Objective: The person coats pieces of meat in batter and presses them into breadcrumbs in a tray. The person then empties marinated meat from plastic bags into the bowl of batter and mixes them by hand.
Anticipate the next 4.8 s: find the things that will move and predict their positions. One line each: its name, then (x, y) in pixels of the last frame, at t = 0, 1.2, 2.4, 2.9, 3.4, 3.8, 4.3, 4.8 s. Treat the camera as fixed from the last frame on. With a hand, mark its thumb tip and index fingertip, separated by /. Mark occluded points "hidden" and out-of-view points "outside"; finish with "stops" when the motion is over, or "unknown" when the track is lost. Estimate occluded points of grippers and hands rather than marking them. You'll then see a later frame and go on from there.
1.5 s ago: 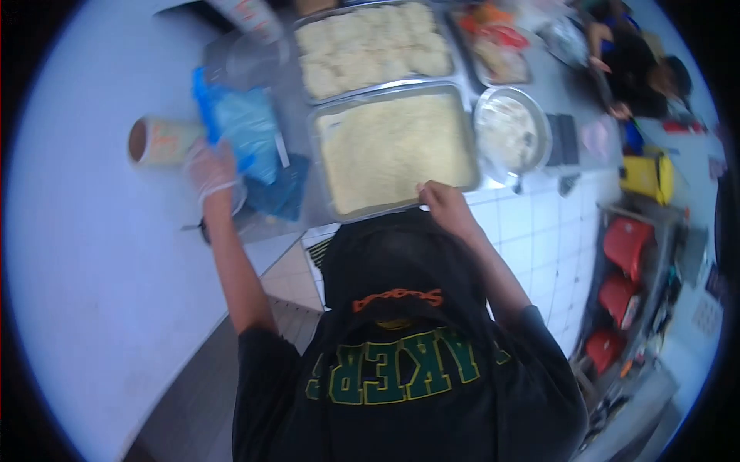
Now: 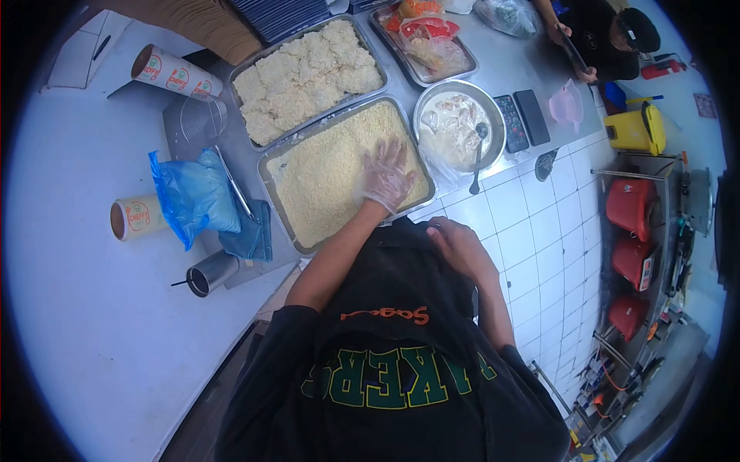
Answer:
left hand: (413, 173)/(401, 145) (335, 203)/(320, 178) (358, 163)/(347, 169) (460, 160)/(445, 158) (468, 170)/(463, 171) (492, 186)/(483, 188) (366, 229)/(363, 234) (341, 212)/(342, 221)
right hand: (434, 230)/(435, 226) (424, 235)/(427, 229) (433, 159)/(433, 149) (449, 134)/(464, 133) (475, 107)/(450, 116) (464, 120)/(457, 117) (440, 127)/(438, 119) (470, 131)/(475, 126)

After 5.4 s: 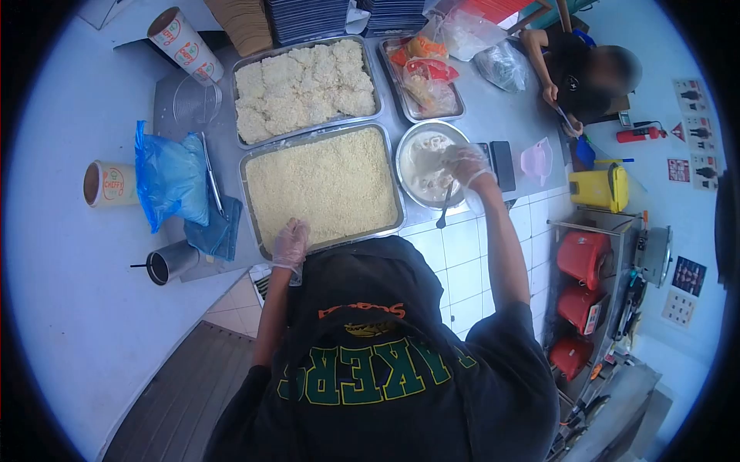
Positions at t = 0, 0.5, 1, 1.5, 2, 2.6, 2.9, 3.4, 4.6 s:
battered piece of meat: (439, 162) (433, 171) (451, 168) (446, 177) (436, 171) (449, 165) (441, 166) (454, 164) (437, 178)
right hand: (444, 164)/(442, 159) (439, 173)/(441, 170) (457, 164)/(462, 160) (461, 175)/(453, 171) (449, 165)/(443, 158) (451, 167)/(454, 156) (445, 167)/(450, 160) (473, 155)/(474, 147) (441, 181)/(446, 169)

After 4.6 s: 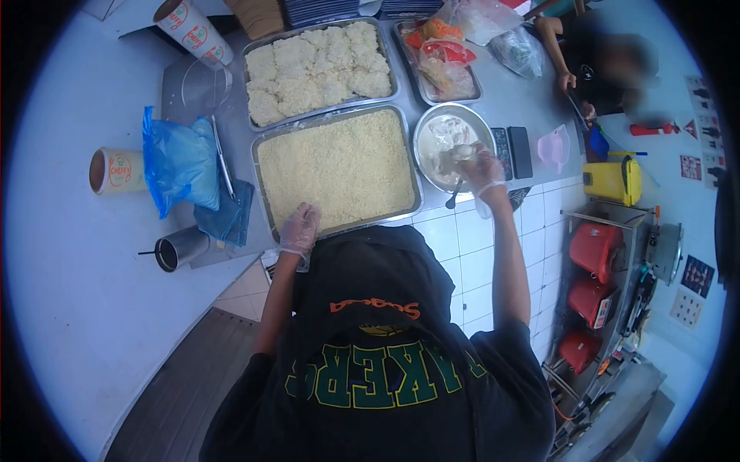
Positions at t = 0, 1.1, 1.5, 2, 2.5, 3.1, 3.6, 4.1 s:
battered piece of meat: (454, 162) (338, 179) (338, 179) (338, 179) (338, 179) hidden hidden hidden
left hand: (316, 209)/(310, 215) (271, 230)/(274, 235) (274, 182)/(275, 181) (323, 152)/(310, 146) (364, 140)/(352, 138) (374, 183)/(372, 169) (380, 197)/(381, 191) (374, 169)/(372, 148)
right hand: (461, 163)/(466, 152) (348, 157)/(354, 151) (338, 164)/(335, 156) (440, 151)/(438, 140) (481, 157)/(484, 147) (475, 152)/(476, 142) (466, 146)/(468, 136) (458, 150)/(462, 138)

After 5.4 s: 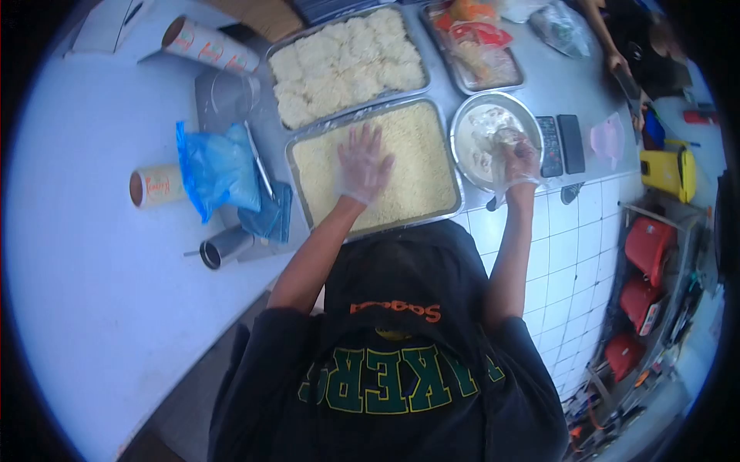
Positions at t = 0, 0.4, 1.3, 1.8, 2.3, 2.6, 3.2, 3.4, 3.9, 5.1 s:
left hand: (392, 157)/(381, 128) (422, 200)/(428, 183) (352, 158)/(348, 148) (407, 155)/(398, 128) (422, 145)/(419, 119) (436, 150)/(435, 127) (419, 158)/(422, 135) (437, 158)/(436, 127) (398, 159)/(390, 129) (370, 147)/(362, 132)
right hand: (501, 145)/(503, 133) (506, 161)/(507, 151) (502, 158)/(502, 148) (501, 157)/(506, 148) (502, 153)/(506, 143) (504, 156)/(508, 146) (510, 157)/(512, 147) (511, 155)/(512, 147) (516, 160)/(519, 150) (525, 161)/(528, 149)

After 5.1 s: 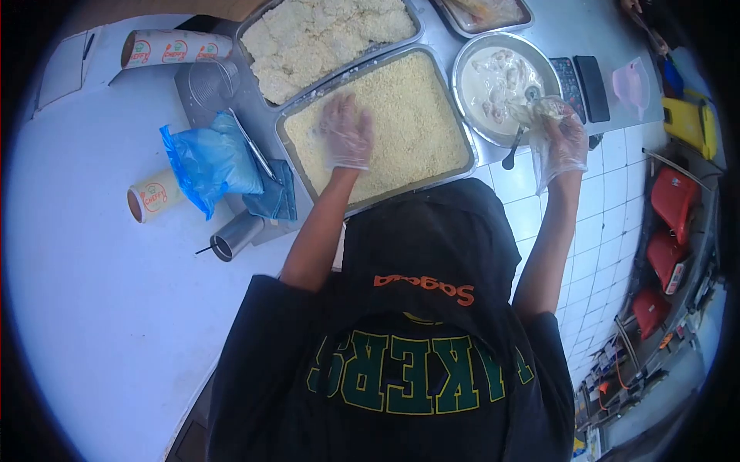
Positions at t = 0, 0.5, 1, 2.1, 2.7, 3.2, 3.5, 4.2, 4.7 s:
battered piece of meat: hidden hidden hidden (394, 121) (370, 126) hidden hidden hidden hidden
left hand: (361, 111)/(351, 96) (423, 104)/(415, 75) (403, 119)/(399, 97) (365, 122)/(372, 120) (435, 170)/(437, 154) (426, 133)/(418, 132) (367, 112)/(364, 112) (351, 123)/(351, 135) (350, 126)/(350, 135)
right hand: (543, 114)/(545, 99) (536, 109)/(537, 93) (536, 107)/(538, 92) (514, 101)/(517, 85) (513, 104)/(514, 90) (521, 105)/(521, 96) (518, 111)/(519, 101) stops

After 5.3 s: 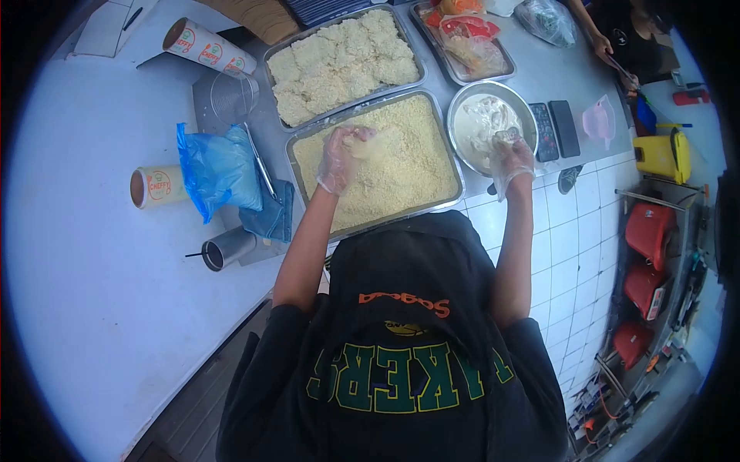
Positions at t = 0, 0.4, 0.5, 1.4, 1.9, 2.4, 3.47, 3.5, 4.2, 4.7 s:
left hand: (347, 126)/(354, 137) (405, 176)/(409, 168) (429, 191)/(429, 181) (391, 143)/(386, 118) (401, 142)/(394, 114) (407, 150)/(411, 138) (409, 146)/(413, 118) (412, 146)/(416, 119) (420, 144)/(419, 115) (396, 127)/(394, 119)
right hand: (500, 140)/(499, 135) (501, 144)/(501, 137) (498, 142)/(499, 135) (495, 143)/(500, 136) (510, 134)/(513, 126) (516, 135)/(517, 126) (514, 137)/(516, 128) (513, 137)/(516, 128) stops

